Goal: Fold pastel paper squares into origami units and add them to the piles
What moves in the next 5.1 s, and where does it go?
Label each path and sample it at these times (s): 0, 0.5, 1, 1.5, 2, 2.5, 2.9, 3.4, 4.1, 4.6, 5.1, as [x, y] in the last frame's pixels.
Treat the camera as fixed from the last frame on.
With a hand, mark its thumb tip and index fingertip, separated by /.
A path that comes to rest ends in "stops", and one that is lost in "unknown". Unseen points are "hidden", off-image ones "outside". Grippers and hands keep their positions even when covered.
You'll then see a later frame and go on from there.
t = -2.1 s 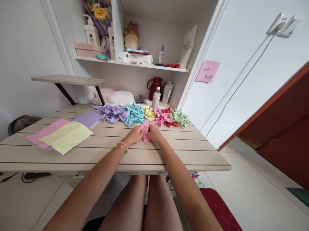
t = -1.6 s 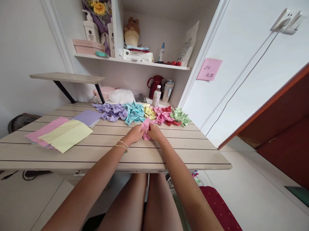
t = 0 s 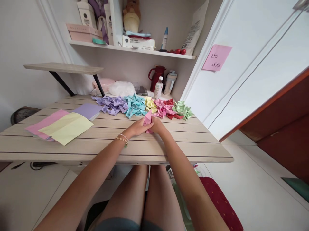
pink folded origami paper: [148, 119] [148, 120] [146, 120] [146, 118] [147, 118] [145, 121] [139, 115] [142, 114] [143, 119] stops
left hand: [152, 126]/[146, 126] [153, 129]/[150, 123] [148, 118]/[144, 122] [145, 115]/[144, 119] [145, 116]/[144, 118] [145, 117]/[143, 115] [138, 113]/[134, 111] [143, 115]/[140, 111] [143, 114]/[141, 119] [138, 110]/[140, 120] [140, 112]/[141, 122]
right hand: [147, 128]/[148, 123] [150, 126]/[148, 123] [150, 121]/[147, 121] [149, 118]/[148, 118] [150, 116]/[149, 113] [148, 117]/[147, 119] [141, 125]/[143, 111] [150, 113]/[150, 112] [144, 120]/[147, 116] [145, 116]/[146, 115] [145, 115]/[145, 118]

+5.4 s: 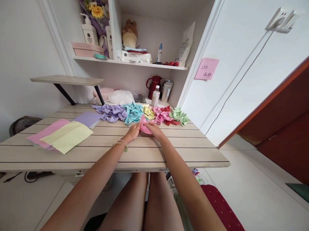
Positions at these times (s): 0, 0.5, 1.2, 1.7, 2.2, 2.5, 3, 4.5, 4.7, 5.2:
right hand: [143, 124]/[144, 126] [146, 126]/[145, 128] [146, 126]/[145, 128] [146, 126]/[145, 128] [146, 124]/[147, 128] [144, 128]/[146, 129] [143, 132]/[141, 127] [147, 127]/[147, 128] [148, 127]/[144, 127] [148, 130]/[143, 125]

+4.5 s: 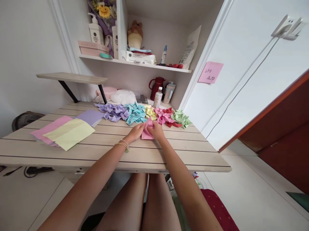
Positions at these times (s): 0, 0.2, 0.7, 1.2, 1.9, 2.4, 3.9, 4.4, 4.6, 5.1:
left hand: [146, 124]/[146, 130] [146, 122]/[145, 127] [143, 124]/[139, 123] [146, 126]/[147, 124] [145, 125]/[145, 125] [149, 130]/[148, 131] [148, 136]/[148, 133] [149, 130]/[148, 130] [147, 125]/[146, 126] [144, 123]/[143, 124]
right hand: [149, 128]/[149, 129] [149, 128]/[146, 128] [150, 130]/[145, 125] [151, 127]/[148, 124] [150, 123]/[149, 126] [148, 127]/[147, 126] [148, 128]/[145, 127] [148, 124]/[147, 124] [149, 122]/[148, 124] [150, 122]/[152, 121]

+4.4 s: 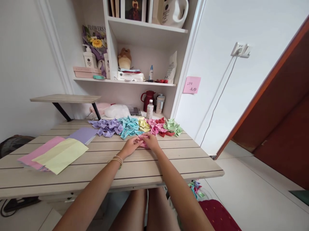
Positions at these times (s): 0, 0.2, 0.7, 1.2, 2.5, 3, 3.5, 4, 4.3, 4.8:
pink folded origami paper: [142, 141] [141, 139] [140, 139] [140, 140] [138, 140] stops
left hand: [143, 143]/[142, 143] [140, 138]/[140, 139] [138, 137]/[137, 137] [139, 139]/[138, 137] [138, 140]/[137, 138] [138, 138]/[137, 138] [139, 139]/[137, 138] stops

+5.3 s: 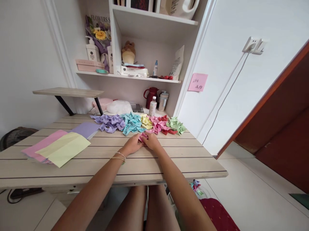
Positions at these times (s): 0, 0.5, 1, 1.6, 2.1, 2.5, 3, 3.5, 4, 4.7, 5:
left hand: [143, 144]/[145, 139] [143, 143]/[144, 140] [143, 143]/[144, 139] [144, 147]/[145, 141] [144, 141]/[144, 140] [143, 138]/[142, 135] [142, 138]/[142, 136] [143, 140]/[144, 140] [145, 145]/[145, 140] [144, 140]/[146, 137] [142, 136]/[143, 131]
right hand: [142, 138]/[142, 138] [142, 138]/[142, 138] [142, 138]/[142, 138] [143, 139]/[142, 139] [143, 136]/[142, 139] [145, 135]/[142, 134] [144, 136]/[142, 134] [144, 137]/[143, 136] [144, 137]/[143, 136] [145, 135]/[143, 134] [145, 135]/[144, 131]

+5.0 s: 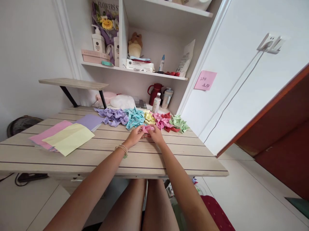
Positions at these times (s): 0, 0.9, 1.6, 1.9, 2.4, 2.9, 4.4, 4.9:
pink folded origami paper: [146, 130] [145, 130] [145, 129] [145, 129] [145, 132] [145, 133] [145, 137] [145, 134]
left hand: [145, 131]/[146, 126] [143, 130]/[144, 129] [144, 127]/[144, 130] [144, 128]/[142, 132] [144, 130]/[143, 129] [146, 130]/[145, 131] [146, 134]/[146, 134] [146, 131]/[145, 134]
right hand: [148, 130]/[147, 126] [147, 128]/[146, 129] [147, 126]/[148, 130] [148, 126]/[149, 131] [148, 131]/[147, 130] [147, 130]/[146, 134] [147, 134]/[143, 132] [146, 129]/[146, 128]

